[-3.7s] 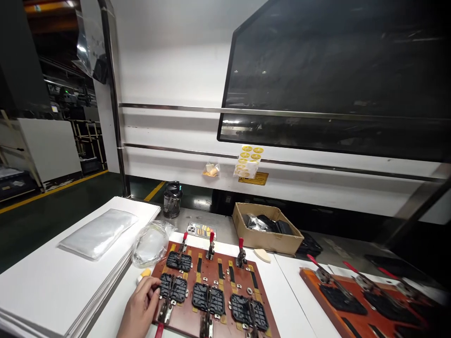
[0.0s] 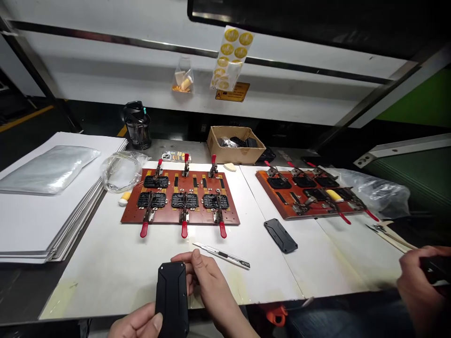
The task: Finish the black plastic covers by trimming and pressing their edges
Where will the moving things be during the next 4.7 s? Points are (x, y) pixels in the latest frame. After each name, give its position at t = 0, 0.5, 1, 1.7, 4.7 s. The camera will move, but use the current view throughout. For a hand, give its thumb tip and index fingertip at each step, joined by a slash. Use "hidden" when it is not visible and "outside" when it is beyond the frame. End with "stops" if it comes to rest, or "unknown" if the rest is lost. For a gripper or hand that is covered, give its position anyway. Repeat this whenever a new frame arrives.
black plastic cover with angular grooves: (171, 299) (174, 290) (167, 313) (148, 322) (164, 274)
right hand: (189, 250)/(171, 264) (185, 259)/(174, 263) (175, 317)/(169, 276) outside/(149, 316) unknown

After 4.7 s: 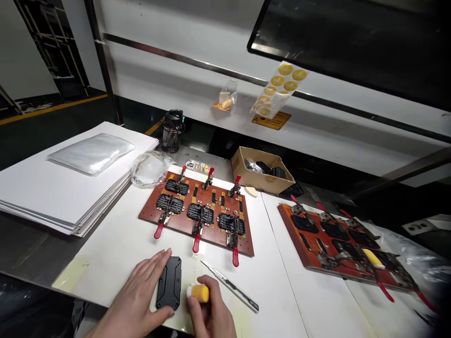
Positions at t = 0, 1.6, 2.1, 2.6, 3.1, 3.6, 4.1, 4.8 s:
small yellow and white applicator: hidden (185, 286) (183, 278) (184, 270) (172, 260) (202, 279) (199, 283) (195, 291)
crumpled clear plastic wrap: hidden hidden hidden hidden hidden (27, 270) (27, 270) (74, 288)
left hand: (160, 299)/(170, 255) (165, 320)/(169, 254) (159, 306)/(170, 255) (159, 303)/(171, 254) (160, 305)/(163, 249) (161, 310)/(167, 253) (167, 320)/(166, 248) (97, 293)/(114, 270)

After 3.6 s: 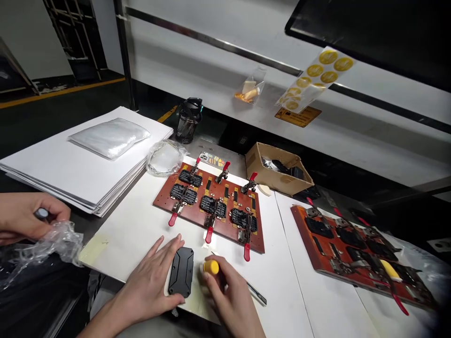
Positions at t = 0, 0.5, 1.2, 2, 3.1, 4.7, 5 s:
black plastic cover with angular grooves: (181, 271) (179, 267) (183, 262) (184, 262) (189, 264) hidden (170, 259)
small yellow and white applicator: (211, 268) (209, 272) (207, 279) (189, 289) (215, 268) hidden (179, 271)
crumpled clear plastic wrap: (53, 244) (53, 244) (95, 264) (168, 264) (161, 266) hidden (162, 261)
left hand: (172, 291)/(181, 241) (178, 301)/(180, 236) (118, 271)/(132, 252) (172, 276)/(181, 237) (163, 270)/(171, 250) unknown

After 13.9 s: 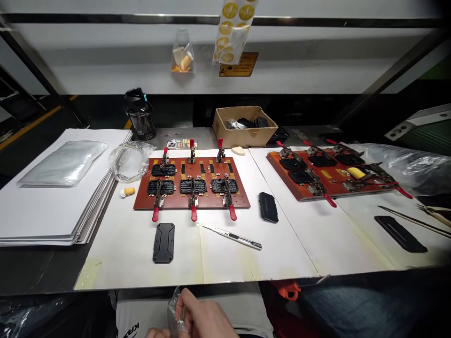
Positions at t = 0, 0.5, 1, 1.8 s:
black plastic cover with angular grooves: (164, 242) (161, 241) (159, 234) (155, 239)
crumpled clear plastic wrap: (177, 315) (74, 273) (117, 237) (125, 239)
right hand: (188, 337)/(179, 314) (160, 256)/(162, 227) (167, 230)/(162, 231) (164, 251)/(158, 250)

